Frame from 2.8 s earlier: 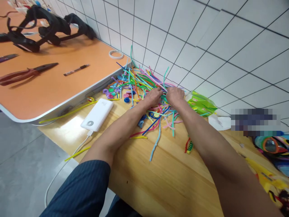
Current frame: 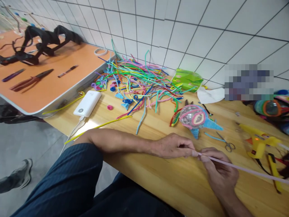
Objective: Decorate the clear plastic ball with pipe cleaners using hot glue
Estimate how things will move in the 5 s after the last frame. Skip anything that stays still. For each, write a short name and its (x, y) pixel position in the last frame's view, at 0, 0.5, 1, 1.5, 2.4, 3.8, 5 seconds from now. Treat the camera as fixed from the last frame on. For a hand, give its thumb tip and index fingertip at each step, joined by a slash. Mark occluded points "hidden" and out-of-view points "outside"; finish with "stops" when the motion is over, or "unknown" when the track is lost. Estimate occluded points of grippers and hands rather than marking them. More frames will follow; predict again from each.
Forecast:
long light pink pipe cleaner: (244, 169) (227, 169) (229, 174) (227, 172) (223, 169) (228, 176) (220, 171)
left hand: (198, 158)/(190, 159) (192, 155)/(182, 156) (191, 148)/(185, 152) (190, 149)/(185, 152) (185, 145)/(184, 148) (182, 149)/(181, 149) (162, 73)/(161, 74)
right hand: (202, 153)/(201, 156) (193, 166)/(190, 169) (197, 152)/(190, 150) (197, 152)/(191, 154) (197, 151)/(192, 153) (195, 149)/(191, 150) (194, 148)/(187, 149)

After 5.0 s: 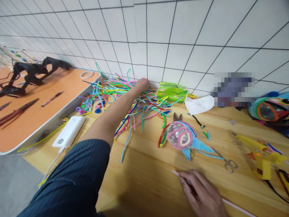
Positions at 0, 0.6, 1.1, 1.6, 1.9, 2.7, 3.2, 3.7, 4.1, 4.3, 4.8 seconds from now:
long light pink pipe cleaner: (224, 201) (223, 199) (235, 206) stops
short light pink pipe cleaner piece: hidden (148, 77) (175, 95) (196, 171) (196, 171) (186, 175) (188, 171) (188, 174) (188, 174) (178, 146) hidden
left hand: (149, 85)/(148, 86) (149, 76)/(148, 79) (171, 100)/(165, 100) (202, 179)/(188, 172) (202, 182)/(188, 175) (193, 178)/(182, 182) (191, 173)/(181, 174) (194, 182)/(182, 175) (195, 185)/(182, 174) (183, 149)/(172, 148) (174, 150)/(171, 142)
right hand: (185, 177)/(178, 177) (184, 175)/(178, 176) (194, 184)/(192, 178) (199, 172)/(197, 170) (195, 170)/(195, 167) (189, 174)/(187, 172) (189, 172)/(189, 169) (187, 175)/(185, 172) (186, 176)/(187, 174) (186, 176)/(186, 173) (180, 178)/(178, 180)

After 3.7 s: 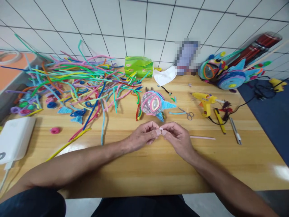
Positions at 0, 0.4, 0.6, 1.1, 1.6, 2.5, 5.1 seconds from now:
long light pink pipe cleaner: (191, 137) (191, 137) (191, 137) (191, 137) (191, 137) (182, 126) (183, 121)
short light pink pipe cleaner piece: (161, 130) (160, 129) (146, 108) hidden hidden hidden hidden
left hand: (163, 131)/(157, 133) (163, 131)/(156, 131) (149, 107)/(143, 112) (145, 113)/(143, 109) (173, 152)/(174, 143) (156, 116)/(156, 96) (161, 135)/(161, 134)
right hand: (160, 131)/(159, 130) (160, 132)/(161, 131) (161, 133)/(161, 131) (156, 136)/(155, 139) (153, 149)/(151, 151) (161, 130)/(159, 133) unknown

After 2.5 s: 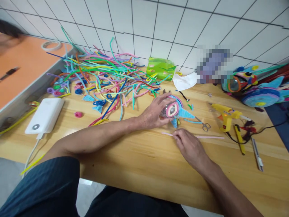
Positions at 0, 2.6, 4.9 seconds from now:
long light pink pipe cleaner: (197, 136) (198, 132) (208, 136)
left hand: (172, 120)/(176, 101) (184, 140)/(179, 139) (191, 147)/(182, 145)

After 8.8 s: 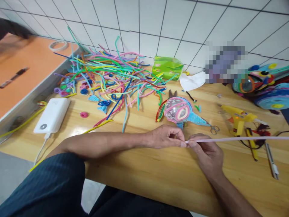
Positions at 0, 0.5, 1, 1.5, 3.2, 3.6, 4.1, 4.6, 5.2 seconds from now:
long light pink pipe cleaner: (237, 139) (232, 133) (222, 119) (228, 157) (214, 141) stops
yellow hot glue gun: (238, 118) (238, 118) (238, 118) (238, 118) (246, 125) (222, 125) (218, 123) stops
left hand: (192, 150)/(181, 145) (189, 148)/(181, 147) (190, 144)/(180, 142) (190, 141)/(184, 132) (177, 124)/(185, 101) stops
right hand: (188, 140)/(188, 141) (192, 140)/(190, 141) (201, 146)/(203, 149) (206, 146)/(201, 146) (236, 132)/(229, 127) (219, 133)/(212, 128) (216, 130)/(212, 128) (216, 130)/(212, 129) (218, 130)/(212, 128)

